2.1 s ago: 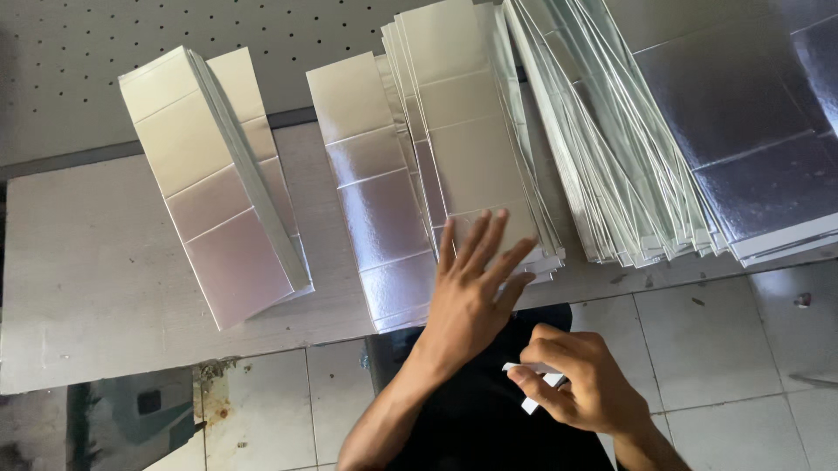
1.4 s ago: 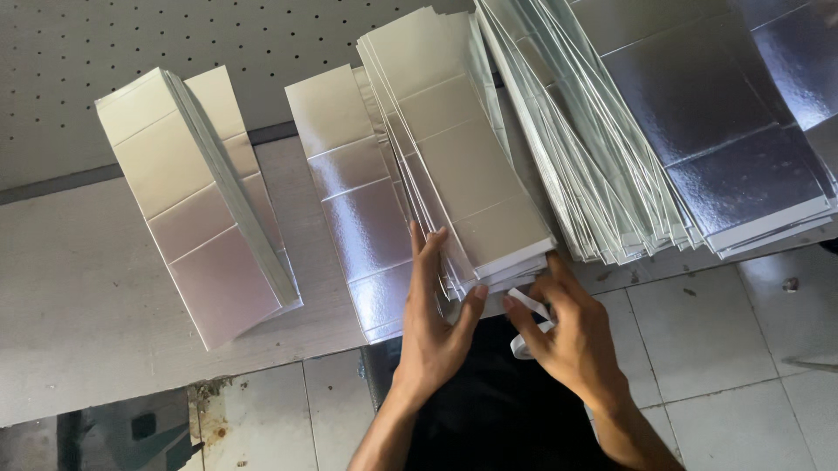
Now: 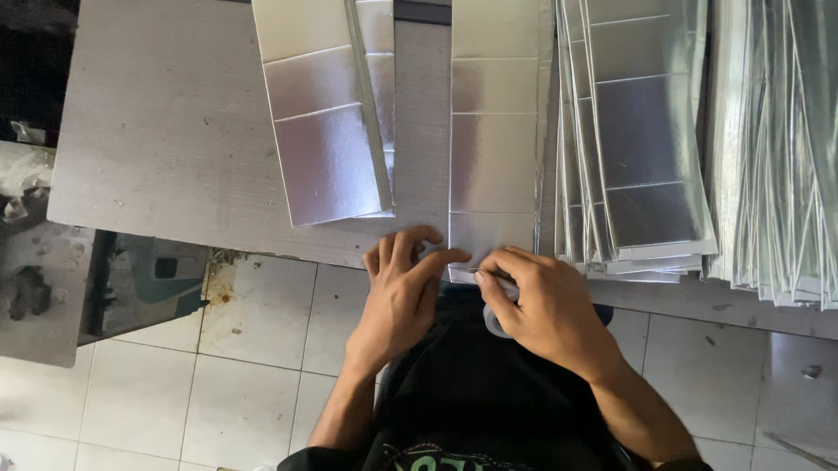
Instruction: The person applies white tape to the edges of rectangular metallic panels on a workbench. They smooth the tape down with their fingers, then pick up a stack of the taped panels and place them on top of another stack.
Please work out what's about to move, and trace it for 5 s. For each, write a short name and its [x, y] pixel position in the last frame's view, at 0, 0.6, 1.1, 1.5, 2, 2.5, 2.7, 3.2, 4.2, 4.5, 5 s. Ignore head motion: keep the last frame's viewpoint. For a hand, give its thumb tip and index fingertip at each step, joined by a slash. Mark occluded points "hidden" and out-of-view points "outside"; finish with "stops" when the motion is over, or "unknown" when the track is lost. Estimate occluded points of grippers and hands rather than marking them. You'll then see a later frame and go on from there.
white tape roll: [505, 311] [502, 314] [545, 300] [579, 290] [575, 288] [572, 287] [571, 288] [569, 290] [625, 371] [619, 370] [634, 391]
creased metallic panel: [495, 133] [495, 133] [495, 133] [495, 133] [495, 133] [495, 133] [495, 133] [495, 133] [500, 134] [494, 130] [622, 61]
left hand: [434, 277]/[465, 259] [442, 274]/[466, 260] [457, 277]/[467, 259] [455, 279]/[466, 259] [456, 277]/[467, 259] [490, 270]/[472, 257] [495, 268]/[477, 257] [459, 261]/[469, 246] [533, 284]/[543, 225] [511, 290]/[529, 255] [664, 255]/[697, 208]
right hand: [480, 277]/[486, 291] [475, 268]/[479, 279] [473, 280]/[491, 272] [546, 284]/[562, 286] [530, 278]/[569, 290] [529, 278]/[567, 290] [528, 278]/[567, 290] [531, 279]/[565, 287] [587, 349]/[610, 371] [592, 346]/[611, 370] [617, 372]/[621, 378]

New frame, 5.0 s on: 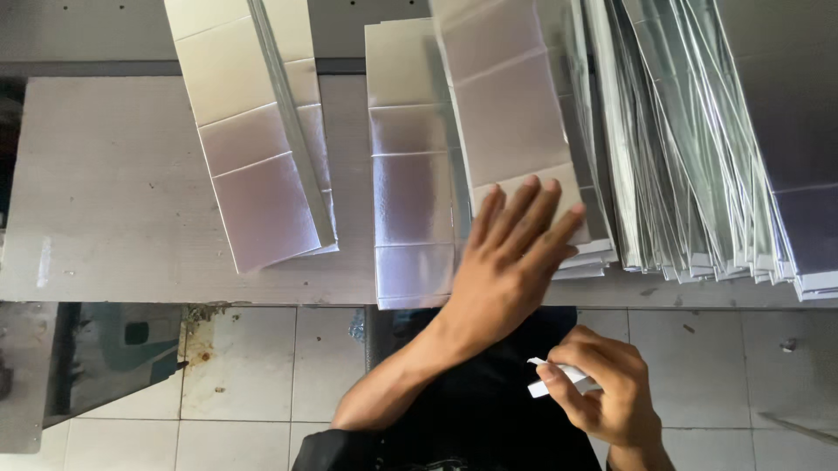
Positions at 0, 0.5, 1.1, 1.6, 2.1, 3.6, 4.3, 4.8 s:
white tape roll: [563, 381] [500, 356] [431, 330] [436, 333] hidden [498, 301] [530, 335] [561, 367]
creased metallic panel: [507, 92] [534, 126] stops
left hand: [572, 252]/[579, 208] [412, 288]/[403, 253] [381, 302]/[394, 280] [374, 297]/[393, 281] [395, 297]/[396, 284] [392, 297]/[409, 277] [459, 277]/[463, 228] [458, 279]/[463, 234]
right hand: [544, 364]/[554, 371] [490, 356]/[481, 333] [395, 290]/[406, 299] [402, 289]/[410, 299] [405, 288]/[419, 292] [467, 291]/[494, 296] [482, 290]/[490, 295] [557, 396]/[573, 372]

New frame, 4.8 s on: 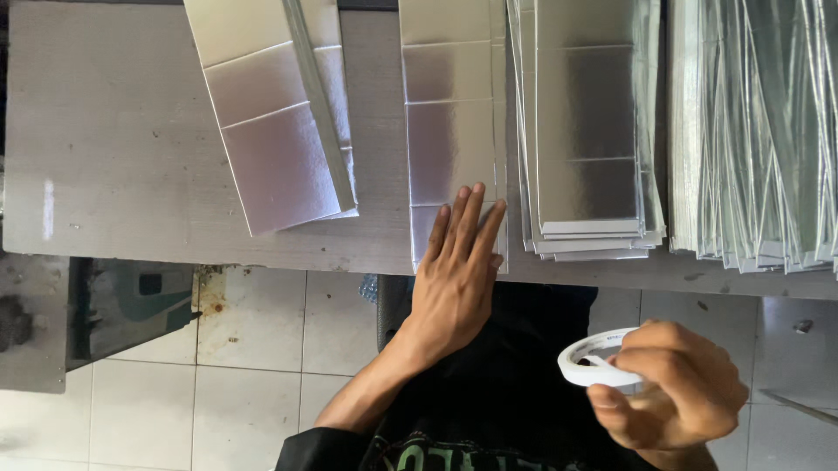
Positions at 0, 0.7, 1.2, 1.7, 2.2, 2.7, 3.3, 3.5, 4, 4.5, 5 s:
white tape roll: [604, 358] [606, 342] [608, 360] [519, 315] [459, 312] [457, 312] [517, 286] [538, 277] stops
creased metallic panel: [449, 126] [452, 110] [602, 83] [592, 94] stops
left hand: [490, 254]/[500, 205] [464, 257]/[482, 222] [633, 255]/[651, 230] [426, 277]/[417, 236] [381, 278]/[414, 250] [400, 269]/[415, 248] [405, 268]/[412, 249] [404, 268]/[413, 249] [405, 266]/[414, 247] [447, 262]/[424, 246] [419, 258]/[433, 232]
right hand: [601, 391]/[615, 363] [607, 330]/[615, 343] [624, 375]/[628, 339] [503, 309]/[508, 309] [420, 265]/[426, 272] [421, 264]/[426, 271] [474, 280]/[489, 255] [501, 269]/[525, 267] [486, 263]/[532, 275] [486, 263]/[528, 270] [498, 254]/[527, 268]

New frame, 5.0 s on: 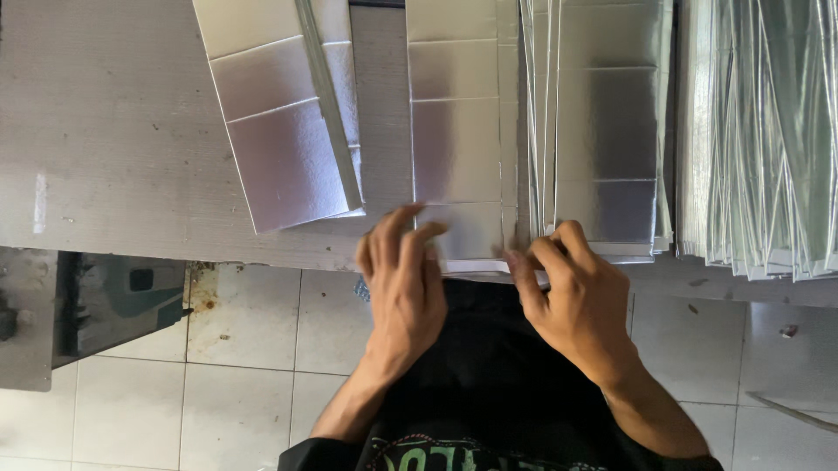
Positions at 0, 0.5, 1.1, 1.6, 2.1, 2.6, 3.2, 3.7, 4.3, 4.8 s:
white tape roll: [543, 280] [573, 308] [612, 346] [643, 371] [513, 311] [480, 316] [529, 300] [571, 285] [562, 282] [557, 284]
creased metallic panel: [454, 124] [454, 124] [459, 121] [604, 80] [599, 95] stops
left hand: [428, 256]/[443, 230] [501, 253]/[501, 200] [482, 280]/[491, 248] [643, 246]/[666, 224] [419, 266]/[445, 250] [413, 269]/[435, 254] [428, 265]/[436, 253] [429, 266]/[437, 254] [432, 266]/[439, 254] [491, 267]/[438, 250]
right hand: [508, 254]/[536, 268] [516, 259]/[537, 280] [636, 337]/[642, 339] [672, 363]/[684, 297] [504, 285]/[506, 300] [453, 268]/[456, 276] [453, 270]/[470, 259] [518, 277]/[557, 272] [506, 263]/[563, 279] [506, 260]/[559, 279]

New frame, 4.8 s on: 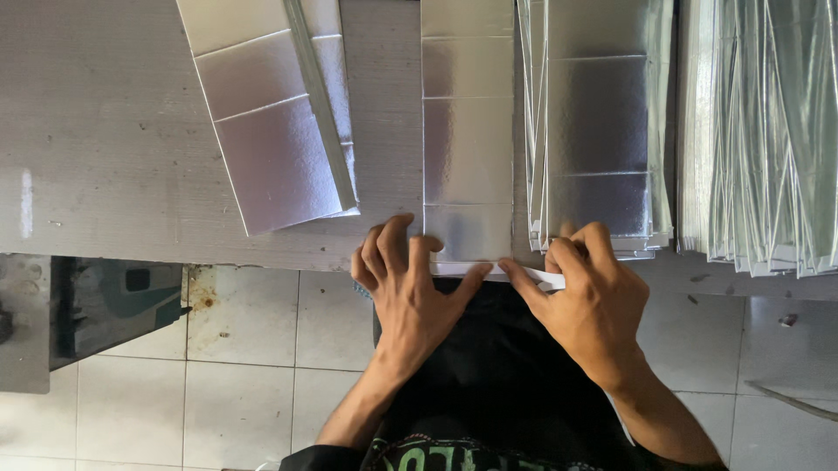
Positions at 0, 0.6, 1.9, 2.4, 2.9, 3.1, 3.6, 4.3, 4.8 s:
white tape roll: [555, 283] [562, 286] [585, 354] [580, 278] [397, 214] [401, 196] [414, 194] [411, 191] [162, 194]
creased metallic panel: [467, 124] [467, 124] [467, 124] [472, 127] [484, 151] [480, 143] [486, 149] [498, 184] [616, 86]
left hand: [488, 266]/[434, 249] [466, 257]/[479, 230] [526, 251]/[517, 197] [508, 308]/[527, 248] [488, 321]/[538, 298] [486, 322]/[537, 302] [461, 309]/[505, 295] [417, 256]/[416, 209] [228, 227]/[201, 219]
right hand: [503, 259]/[557, 277] [525, 261]/[551, 270] [575, 383]/[591, 383] [600, 314]/[679, 263] [409, 185]/[390, 114] [399, 180]/[375, 130] [447, 254]/[450, 183] [530, 306]/[515, 267] [631, 218]/[638, 171]

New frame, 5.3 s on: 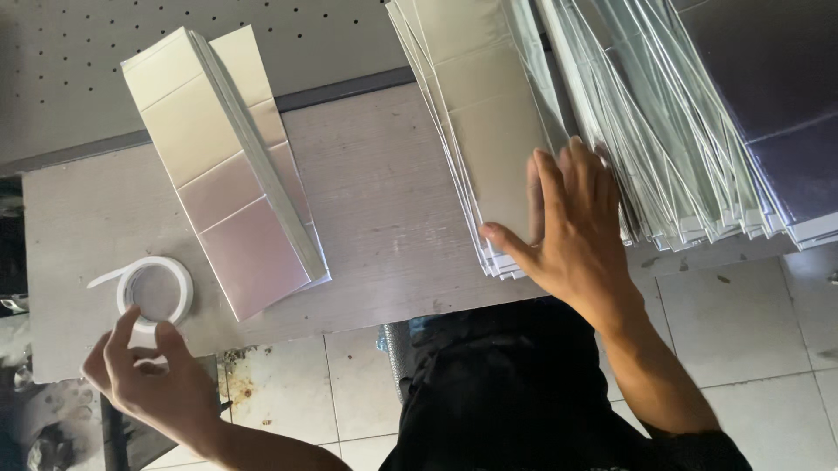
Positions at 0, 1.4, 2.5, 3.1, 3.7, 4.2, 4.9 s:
creased metallic panel: [491, 118] [479, 110] [433, 107] [422, 115] hidden hidden hidden
stack of taped metallic panels: [490, 126] [475, 121] [452, 117] [441, 125] [369, 169] [367, 159] [372, 153]
left hand: [162, 331]/[139, 310] [445, 259]/[417, 198] [413, 249]/[394, 196] [435, 258]/[422, 207] [434, 264]/[429, 231] [429, 220]/[433, 170] [432, 216]/[438, 168]
right hand: [493, 235]/[545, 147] [500, 227]/[533, 171] [469, 203]/[521, 131] [458, 214]/[491, 134] [440, 258]/[440, 168] [435, 262]/[455, 163] [448, 261]/[464, 160]

